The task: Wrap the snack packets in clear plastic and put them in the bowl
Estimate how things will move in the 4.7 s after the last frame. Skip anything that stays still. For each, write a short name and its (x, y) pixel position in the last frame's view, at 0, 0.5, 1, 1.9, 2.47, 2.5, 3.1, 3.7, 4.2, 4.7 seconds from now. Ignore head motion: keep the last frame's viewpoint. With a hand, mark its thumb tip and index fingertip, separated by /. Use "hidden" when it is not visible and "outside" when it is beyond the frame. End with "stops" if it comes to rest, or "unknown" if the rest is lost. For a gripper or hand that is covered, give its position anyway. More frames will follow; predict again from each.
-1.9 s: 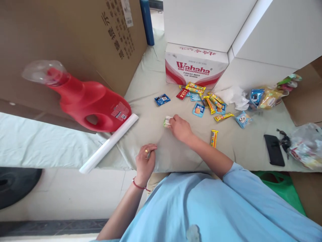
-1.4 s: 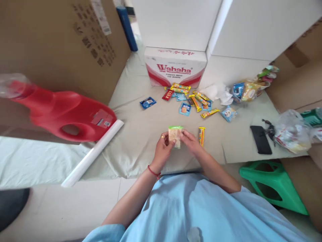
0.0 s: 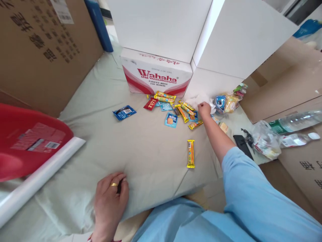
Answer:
clear plastic wrap sheet: (206, 104) (189, 142) (177, 163) (169, 158) (168, 162) (168, 162) (173, 172) (177, 171) (174, 157) (171, 159)
left hand: (126, 179)/(127, 175) (155, 175)/(156, 174) (169, 165)/(166, 165) (169, 168)/(164, 165) (166, 160)/(163, 165) (166, 160)/(163, 165) (155, 158)/(153, 165) (167, 161)/(167, 161) (155, 171)/(152, 172) (153, 173)/(150, 161)
right hand: (199, 105)/(198, 106) (197, 152)/(195, 155) (189, 174)/(184, 176) (173, 168)/(171, 170) (172, 174)/(172, 176) (170, 175)/(172, 174) (188, 152)/(189, 155) (186, 155)/(188, 156) (195, 146)/(197, 147) (193, 144)/(195, 147)

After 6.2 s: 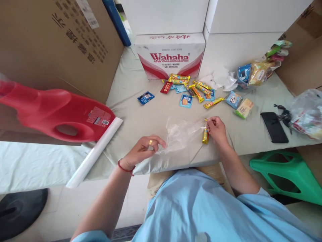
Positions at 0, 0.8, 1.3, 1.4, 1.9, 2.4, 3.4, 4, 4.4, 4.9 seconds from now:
clear plastic wrap sheet: (183, 134) (182, 135) (186, 141) (191, 142) (180, 127) (176, 130) (177, 127) (180, 129) (179, 133) (179, 133)
yellow snack bar: (205, 133) (205, 133) (205, 133) (205, 133) (205, 133) (205, 133) (205, 133) (208, 123) (211, 129) (211, 129)
left hand: (157, 152)/(154, 155) (157, 146)/(158, 149) (175, 126)/(176, 130) (189, 134)/(183, 132) (155, 127)/(153, 134) (145, 124)/(148, 130) (163, 134)/(166, 131) (160, 125)/(158, 117) stops
right hand: (208, 118)/(210, 120) (203, 134)/(200, 133) (210, 151)/(207, 156) (211, 151)/(208, 156) (211, 127)/(212, 131) (195, 110)/(192, 117) (195, 121)/(195, 126) (206, 131)/(208, 136) (193, 99)/(193, 101) (197, 88)/(198, 93)

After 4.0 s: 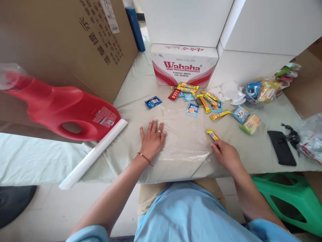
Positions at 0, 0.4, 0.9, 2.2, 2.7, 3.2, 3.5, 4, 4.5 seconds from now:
yellow snack bar: (213, 136) (216, 142) (216, 142) (182, 134) (175, 137) (174, 138) (179, 139) (176, 141) (182, 142)
bunch of yellow and brown snack bars: (203, 104) (200, 101) (207, 101) (180, 128) (174, 129) (172, 131) (177, 134) (175, 133) (180, 133)
left hand: (165, 132)/(163, 123) (164, 134)/(163, 124) (164, 134)/(163, 124) (165, 137)/(163, 126) (164, 136)/(163, 126) (164, 136)/(163, 126) (164, 136)/(164, 126) (159, 137)/(159, 127) (153, 151)/(155, 152)
right hand: (211, 144)/(212, 148) (200, 109)/(200, 112) (204, 99)/(205, 103) (188, 135)/(186, 131) (175, 141)/(173, 127) (175, 142)/(173, 129) (179, 144)/(176, 130) (177, 145)/(174, 128) (202, 158)/(200, 159)

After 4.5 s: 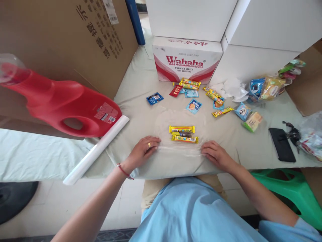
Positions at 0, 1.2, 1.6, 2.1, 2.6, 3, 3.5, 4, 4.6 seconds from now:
clear plastic wrap sheet: (181, 136) (180, 124) (179, 126) (174, 129) (185, 131) (185, 132) (178, 129) (178, 131) (184, 143)
yellow snack bar: (185, 139) (187, 136) (188, 136) (177, 134) (182, 136) (187, 137) (180, 136) (177, 135) (178, 144)
bunch of yellow and brown snack bars: (182, 130) (184, 126) (182, 128) (177, 127) (181, 128) (183, 128) (178, 126) (179, 127) (187, 143)
left hand: (156, 148)/(158, 149) (179, 132)/(184, 126) (180, 133)/(183, 129) (150, 119)/(152, 120) (175, 129)/(175, 131) (184, 142)/(187, 131) (184, 142)/(187, 132) (164, 152)/(170, 151) (186, 142)/(182, 137)
right hand: (205, 155)/(202, 156) (183, 114)/(183, 110) (184, 124)/(181, 124) (183, 136)/(175, 135) (182, 138)/(178, 139) (200, 131)/(200, 126) (184, 124)/(184, 126) (176, 140)/(176, 128) (189, 142)/(183, 140)

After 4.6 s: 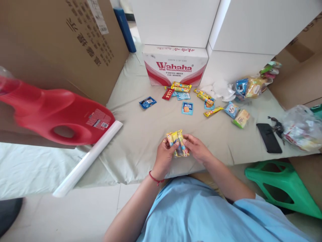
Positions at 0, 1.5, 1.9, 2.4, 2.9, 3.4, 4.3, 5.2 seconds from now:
clear plastic wrap sheet: (178, 143) (223, 125) stops
yellow snack bar: (173, 145) (219, 126) stops
bunch of yellow and brown snack bars: (181, 143) (225, 124) stops
clear plastic wrap sheet: hidden hidden (212, 74) (205, 117) (190, 142) (188, 141) (184, 143) (184, 133)
right hand: (182, 141)/(177, 140) (199, 84)/(198, 84) (212, 71)/(213, 73) (210, 110)/(215, 112) (198, 135)/(200, 137) (208, 141)/(209, 140) (207, 132)/(208, 134) (205, 119)/(208, 120)

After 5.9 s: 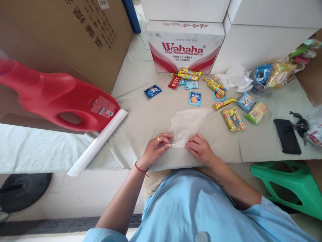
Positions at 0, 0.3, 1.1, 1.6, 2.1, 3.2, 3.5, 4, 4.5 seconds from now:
clear plastic wrap sheet: (186, 126) (187, 129) (182, 129) (181, 145) (200, 134) (178, 115) (174, 112) (177, 122) (181, 123)
left hand: (172, 144)/(169, 145) (178, 147)/(176, 141) (148, 135)/(144, 137) (156, 155)/(157, 153) (183, 121)/(184, 130) (161, 112)/(155, 113) (161, 110)/(155, 112) (161, 106)/(154, 101) (173, 122)/(174, 116)
right hand: (186, 147)/(184, 149) (192, 146)/(188, 147) (205, 149)/(201, 150) (189, 137)/(182, 136) (189, 139)/(184, 126) (191, 119)/(186, 110) (189, 118)/(178, 115) (180, 142)/(166, 142) (175, 143)/(165, 141)

